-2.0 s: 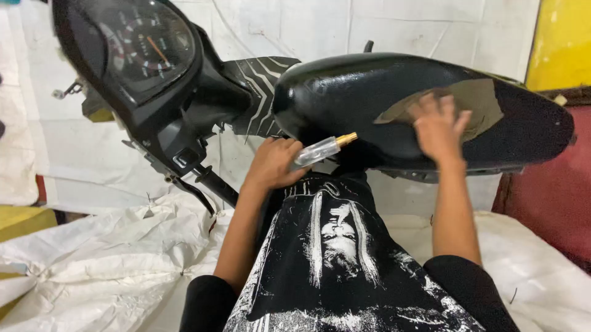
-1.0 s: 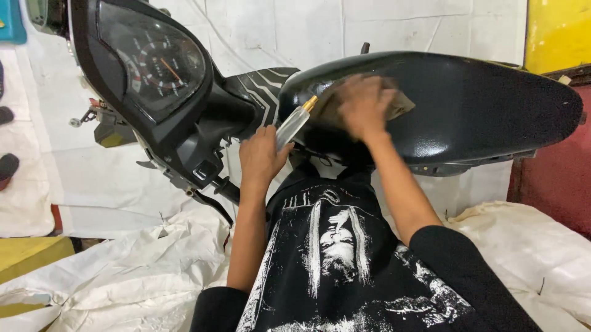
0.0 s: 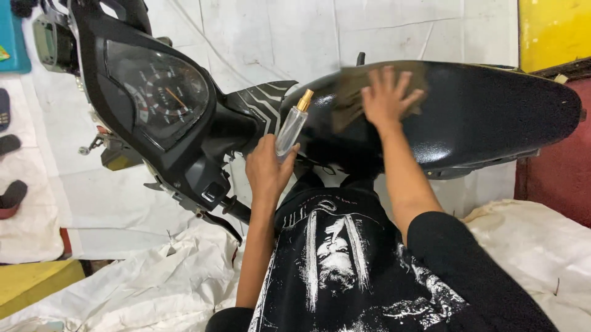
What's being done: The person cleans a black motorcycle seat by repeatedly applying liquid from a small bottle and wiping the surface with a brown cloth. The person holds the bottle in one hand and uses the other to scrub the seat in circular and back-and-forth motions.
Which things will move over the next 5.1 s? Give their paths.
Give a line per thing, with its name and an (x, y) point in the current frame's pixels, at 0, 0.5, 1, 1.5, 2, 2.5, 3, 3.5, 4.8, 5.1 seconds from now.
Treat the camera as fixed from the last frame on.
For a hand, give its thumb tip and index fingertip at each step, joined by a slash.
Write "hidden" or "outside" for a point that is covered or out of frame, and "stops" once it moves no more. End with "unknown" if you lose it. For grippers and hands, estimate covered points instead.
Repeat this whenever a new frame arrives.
small clear spray bottle with gold nozzle: (292, 126) (298, 126) (319, 132) (310, 147) (313, 130) (328, 133) (307, 133) (308, 129) (322, 136) (323, 136)
brown cloth: (377, 94) (405, 115) (454, 147) (459, 151) (456, 138) (453, 141) (442, 133) (436, 114) (475, 108) (481, 100)
left hand: (298, 147)/(280, 148) (303, 147)/(285, 149) (321, 156)/(302, 153) (316, 169)/(299, 162) (333, 150)/(321, 143) (341, 143)/(327, 134) (324, 143)/(314, 134) (325, 139)/(316, 131) (336, 146)/(331, 139) (338, 145)/(333, 137)
right hand: (360, 92)/(364, 74) (382, 118)/(387, 100) (431, 143)/(441, 123) (453, 140)/(469, 123) (454, 129)/(468, 111) (446, 134)/(453, 117) (439, 133)/(448, 112) (433, 107)/(439, 91) (432, 113)/(423, 101) (438, 111)/(438, 87)

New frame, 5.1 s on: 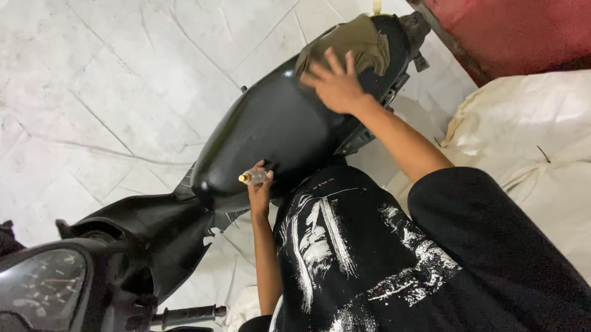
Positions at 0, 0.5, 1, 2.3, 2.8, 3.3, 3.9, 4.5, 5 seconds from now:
small clear spray bottle with gold nozzle: (254, 177) (258, 176) (263, 178) (262, 177) (265, 174) (255, 176) (218, 199) (196, 151) (264, 156)
brown cloth: (345, 53) (341, 63) (327, 66) (328, 78) (307, 115) (274, 151) (282, 130) (261, 143) (264, 133)
left hand: (271, 175)/(264, 170) (274, 173)/(266, 169) (278, 173)/(269, 171) (276, 169)/(267, 170) (287, 168)/(272, 161) (280, 167)/(270, 158) (249, 187)/(240, 189) (217, 159)/(207, 153) (272, 164)/(260, 153)
right hand: (322, 88)/(307, 71) (306, 100)/(293, 91) (295, 106)/(286, 95) (303, 121)/(302, 112) (279, 140)/(286, 145) (270, 166)/(242, 137) (312, 116)/(280, 99) (322, 104)/(305, 83) (301, 106)/(288, 96)

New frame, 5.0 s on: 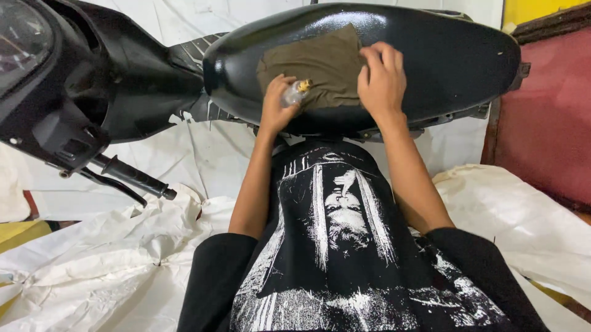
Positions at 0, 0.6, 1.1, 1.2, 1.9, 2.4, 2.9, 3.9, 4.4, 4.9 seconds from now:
small clear spray bottle with gold nozzle: (295, 92) (292, 100) (304, 102) (304, 102) (299, 103) (281, 97) (267, 103) (273, 106) (296, 127) (290, 122)
brown cloth: (314, 70) (321, 76) (332, 77) (337, 79) (333, 82) (367, 75) (397, 73) (402, 96) (409, 106) (408, 107)
left hand: (296, 104)/(294, 86) (287, 112)/(283, 100) (296, 114)/(294, 96) (296, 114)/(293, 99) (296, 117)/(290, 105) (283, 112)/(278, 91) (293, 113)/(271, 88) (292, 129)/(278, 116) (306, 142)/(297, 120) (305, 142)/(294, 124)
right hand: (368, 71)/(366, 52) (390, 58)/(392, 55) (398, 69)/(405, 50) (417, 67)/(419, 53) (402, 95)/(407, 102) (377, 69)/(397, 42) (383, 58)/(405, 40) (364, 99)/(375, 78) (359, 106)/(372, 85) (370, 97)/(388, 77)

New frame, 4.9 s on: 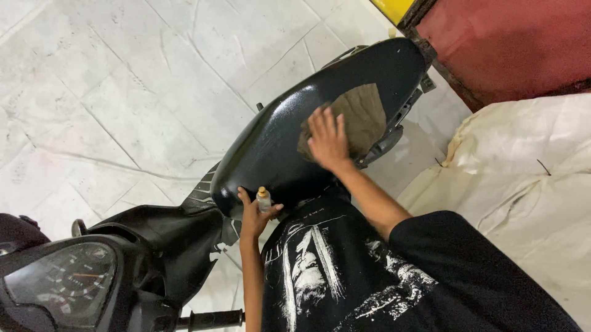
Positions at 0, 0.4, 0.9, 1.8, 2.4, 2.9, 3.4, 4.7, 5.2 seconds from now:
small clear spray bottle with gold nozzle: (264, 199) (264, 204) (265, 203) (260, 206) (259, 210) (261, 210) (254, 212) (243, 225) (242, 221)
brown cloth: (344, 124) (336, 126) (326, 131) (329, 120) (322, 116) (320, 116) (317, 117) (369, 101) (369, 104)
left hand: (284, 207)/(270, 197) (281, 208)/(268, 196) (282, 208)/(268, 201) (278, 207)/(267, 198) (279, 209)/(267, 200) (281, 208)/(261, 195) (272, 209)/(235, 193) (262, 225)/(255, 221) (261, 224)/(224, 214)
right hand: (311, 137)/(311, 116) (314, 121)/(316, 99) (283, 159)/(277, 138) (311, 115)/(313, 91) (306, 117)/(307, 93) (305, 118)/(303, 95) (306, 116)/(305, 93) (353, 104)/(357, 80) (357, 104)/(360, 80)

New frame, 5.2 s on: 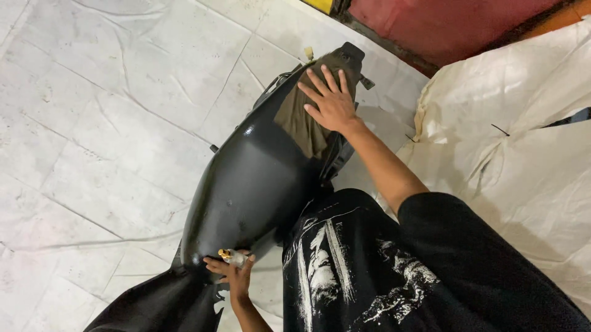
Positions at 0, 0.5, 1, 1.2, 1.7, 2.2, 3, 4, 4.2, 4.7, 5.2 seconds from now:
small clear spray bottle with gold nozzle: (235, 257) (237, 251) (244, 247) (246, 237) (250, 232) (241, 275) (214, 298) (181, 306) (173, 313) (173, 314) (180, 307)
brown cloth: (314, 106) (308, 106) (298, 108) (287, 127) (270, 122) (264, 127) (206, 223) (202, 216) (204, 208) (204, 214) (237, 179)
left hand: (253, 253)/(215, 255) (255, 249)/(247, 247) (261, 245)/(254, 242) (264, 239)/(254, 235) (268, 235)/(256, 227) (256, 281)/(236, 273) (224, 314)/(206, 309) (191, 311)/(173, 325) (184, 315)/(166, 329) (185, 313)/(166, 328) (193, 308)/(172, 322)
right hand: (303, 109)/(297, 87) (291, 108)/(289, 84) (276, 108)/(271, 88) (254, 168)/(240, 159) (240, 160)/(228, 153) (234, 163)/(224, 150) (205, 248)/(193, 243) (201, 261)/(194, 258) (187, 241)/(184, 229) (201, 241)/(190, 228) (236, 208)/(223, 195)

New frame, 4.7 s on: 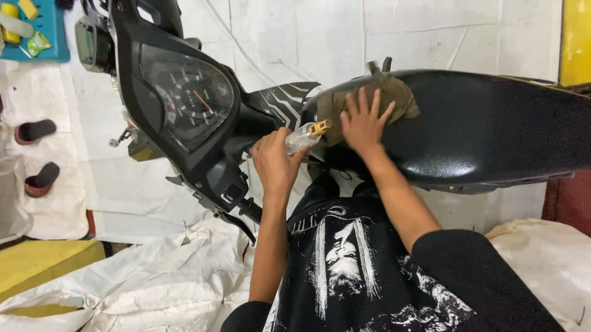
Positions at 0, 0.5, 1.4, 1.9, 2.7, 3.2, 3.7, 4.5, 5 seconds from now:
small clear spray bottle with gold nozzle: (305, 136) (313, 139) (327, 150) (329, 152) (332, 160) (346, 169) (362, 151) stops
brown cloth: (369, 103) (434, 118) (464, 161) (483, 155) (497, 168) (528, 153) (537, 155) (525, 146) (522, 141)
left hand: (309, 147)/(291, 138) (315, 151)/(298, 140) (323, 165)/(309, 146) (322, 166)/(309, 149) (325, 173)/(313, 156) (351, 187)/(344, 163) (383, 157)/(374, 126) (384, 154)/(374, 127) (384, 151)/(374, 124)
right hand: (339, 115)/(345, 97) (394, 132)/(404, 113) (444, 156)/(462, 140) (471, 147)/(491, 133) (451, 155)/(468, 139) (500, 138)/(525, 126) (531, 142)/(562, 125) (492, 149)/(493, 129) (501, 131)/(510, 110)

